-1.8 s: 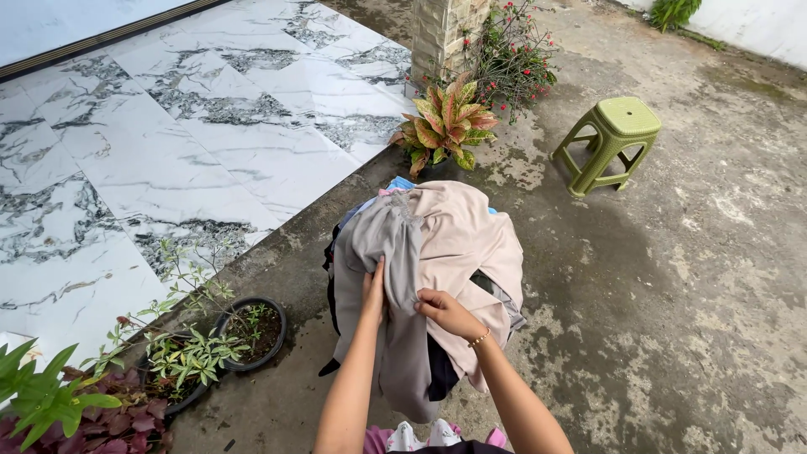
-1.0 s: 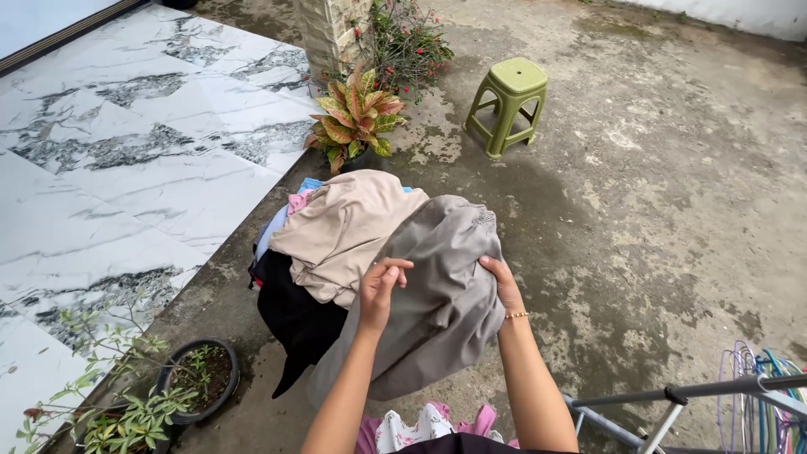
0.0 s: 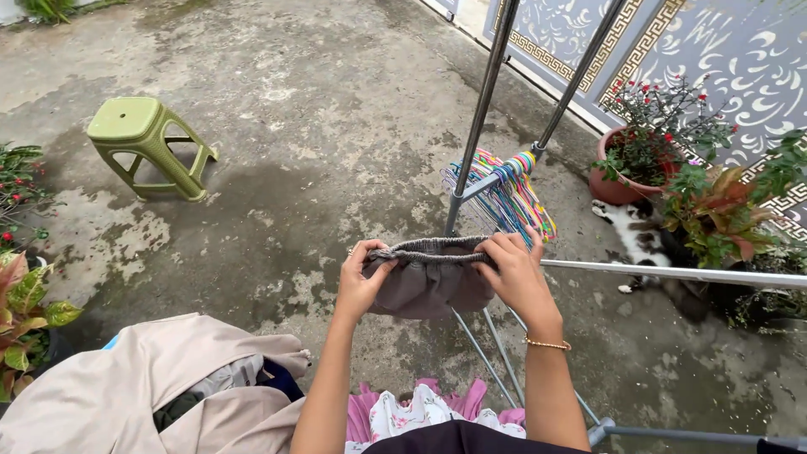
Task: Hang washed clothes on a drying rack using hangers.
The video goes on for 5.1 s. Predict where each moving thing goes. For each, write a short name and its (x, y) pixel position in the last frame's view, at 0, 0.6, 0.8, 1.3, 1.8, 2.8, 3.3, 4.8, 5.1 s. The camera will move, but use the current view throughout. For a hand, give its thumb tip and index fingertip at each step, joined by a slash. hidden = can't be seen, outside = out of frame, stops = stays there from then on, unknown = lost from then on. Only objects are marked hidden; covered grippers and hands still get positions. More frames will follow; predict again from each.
grey elastic-waist pants: (431, 280) (449, 283) (449, 285) (432, 279) (437, 271) (469, 217) (469, 210) (460, 224) (461, 232)
purple wire hanger: hidden hidden hidden hidden hidden hidden (497, 210) (519, 239) (543, 246)
left hand: (394, 262)/(384, 250) (416, 251)/(432, 235) (414, 257)/(427, 248) (419, 248)/(405, 236) (408, 242)/(412, 235) (448, 207)/(450, 202) (447, 206)/(450, 202) (438, 212)/(442, 207) (439, 216)/(443, 210)
right hand: (475, 272)/(480, 258) (487, 273)/(498, 271) (489, 269)/(495, 267) (454, 273)/(459, 271) (463, 272)/(469, 270) (500, 220)/(505, 212) (497, 226)/(507, 215) (537, 254)/(536, 257) (565, 268)/(562, 268)

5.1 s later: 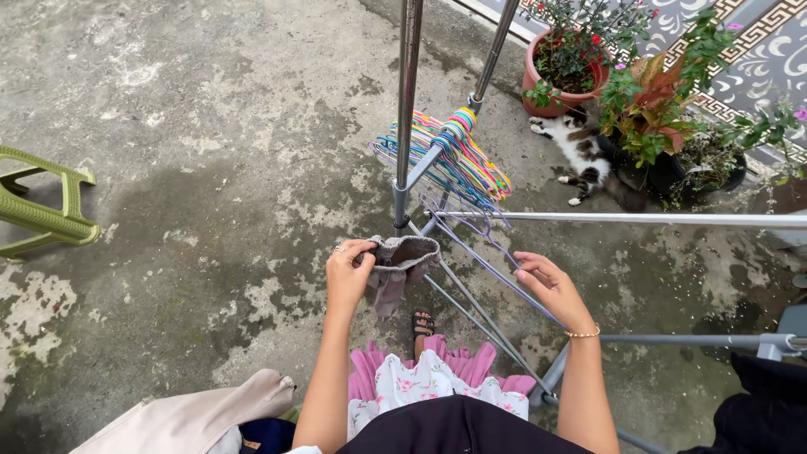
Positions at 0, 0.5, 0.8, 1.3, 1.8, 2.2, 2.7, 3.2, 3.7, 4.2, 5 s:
grey elastic-waist pants: (400, 265) (417, 309) (424, 335) (445, 354) (450, 406) (446, 423) (420, 418) (409, 401) (460, 408) (459, 430) (452, 450)
purple wire hanger: (492, 252) (529, 344) (526, 383) (520, 400) (520, 397) (530, 401) (518, 372) (463, 324) (424, 303) (429, 330) (429, 346)
left hand: (369, 254)/(371, 244) (395, 277)/(400, 267) (405, 287)/(412, 273) (426, 317)/(435, 303) (454, 357)/(474, 336) (465, 357)/(450, 346) (433, 345)/(413, 340) (377, 330)/(359, 331) (345, 325)/(334, 328) (340, 320)/(325, 331) (348, 316)/(330, 314)
right hand: (521, 274)/(517, 273) (564, 406)/(555, 399) outside outside (578, 443)/(549, 419) (594, 441)/(562, 425) (574, 355)/(582, 321) (494, 392)/(506, 372) (612, 426)/(616, 415) outside/(618, 447) outside

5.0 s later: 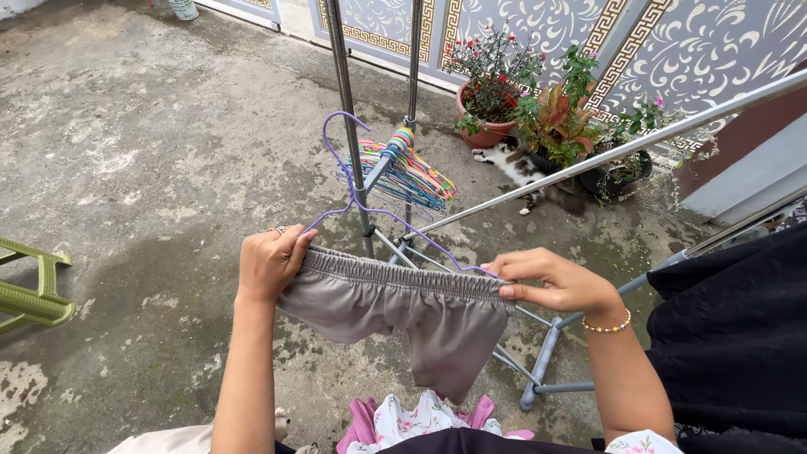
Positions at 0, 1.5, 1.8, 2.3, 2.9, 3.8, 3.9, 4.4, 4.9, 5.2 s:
grey elastic-waist pants: (403, 306) (399, 293) (400, 292) (428, 273) (438, 278) (438, 271) (439, 274) (456, 279) (466, 265) (460, 271)
purple wire hanger: (372, 227) (400, 237) (412, 229) (488, 220) (524, 222) (461, 209) (462, 209) (483, 215) (451, 206) (433, 204)
left hand: (313, 231)/(300, 238) (403, 218)/(385, 233) (427, 238)/(399, 239) (340, 227)/(348, 210) (329, 239)/(330, 219) (358, 220)/(356, 212) (363, 223)/(359, 215) (367, 240)/(367, 255) (352, 240)/(347, 264) (366, 225)/(364, 235)
right hand: (501, 297)/(506, 294) (431, 262)/(430, 237) (428, 255)/(423, 238) (478, 236)/(471, 214) (519, 218)/(507, 222) (526, 250)/(533, 255) (535, 247)/(540, 254) (565, 232)/(566, 235) (625, 251)/(607, 233) (612, 253)/(581, 255)

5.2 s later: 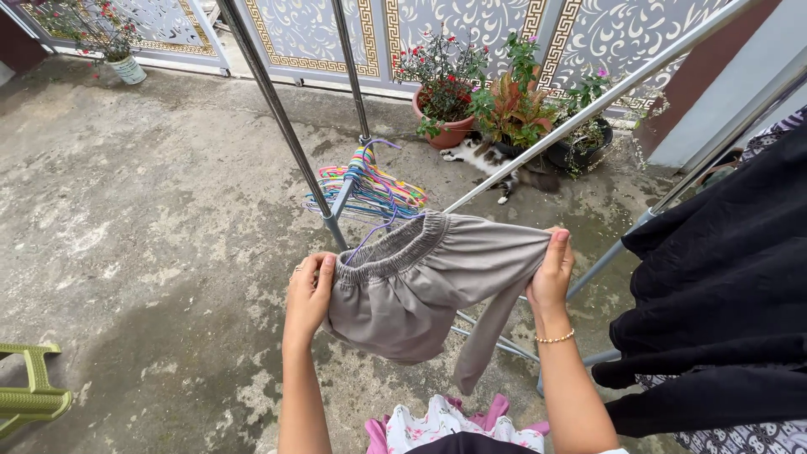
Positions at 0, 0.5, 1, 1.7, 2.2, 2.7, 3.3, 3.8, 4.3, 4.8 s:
grey elastic-waist pants: (429, 280) (420, 301) (406, 301) (390, 306) (422, 301) (426, 302) (435, 303) (431, 286) (457, 267) (527, 268)
purple wire hanger: (388, 221) (352, 247) (361, 246) (379, 253) (425, 233) (448, 232) (448, 226) (463, 204) (502, 189) (589, 207)
left hand: (328, 255)/(329, 265) (343, 237)/(349, 243) (355, 237)/(356, 240) (370, 244)/(373, 247) (359, 282)/(345, 255) (324, 276)/(331, 270) (348, 284)/(352, 284) (368, 280)/(375, 288) (443, 303)/(451, 297) (513, 326)/(525, 320)
right hand: (566, 233)/(540, 240) (557, 241)/(539, 261) (521, 254)/(522, 263) (457, 268)/(461, 264) (502, 256)/(507, 258) (510, 254)/(515, 252) (519, 250)/(524, 247) (476, 262)/(479, 249) (446, 268)/(464, 239) (559, 286)/(568, 264)

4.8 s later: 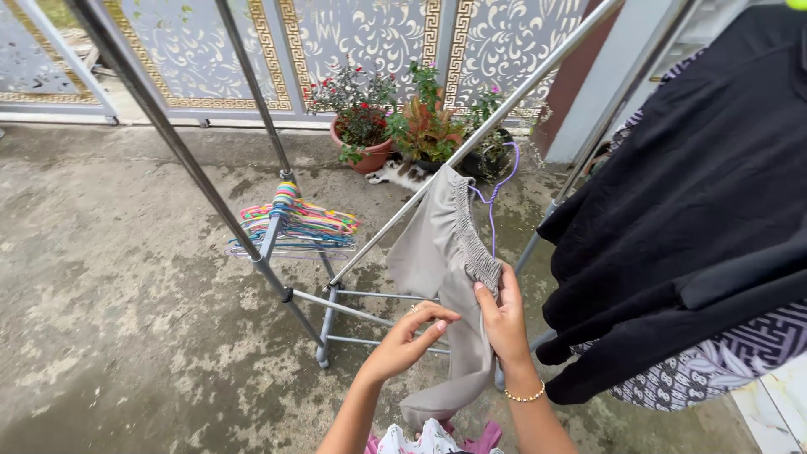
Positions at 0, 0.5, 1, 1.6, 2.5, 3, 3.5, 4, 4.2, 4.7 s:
grey elastic-waist pants: (448, 271) (553, 318) (603, 347) (749, 284) (711, 252) (757, 247) (757, 247) (789, 233) (799, 237) (765, 235)
purple wire hanger: (490, 206) (603, 255) (662, 255) outside outside outside stops
left hand: (446, 328)/(457, 320) (446, 285)/(449, 262) (452, 293)/(457, 270) (457, 296)/(463, 276) (469, 278)/(479, 260) (525, 242)/(538, 223) (571, 235)/(586, 216) (727, 61)/(745, 19) (781, 35)/(779, 11) (719, 35)/(731, 5)
right hand: (480, 281)/(484, 260) (574, 349)/(584, 321) (618, 357)/(632, 327) outside (790, 227)/outside (779, 263)/outside (803, 256)/outside outside outside outside

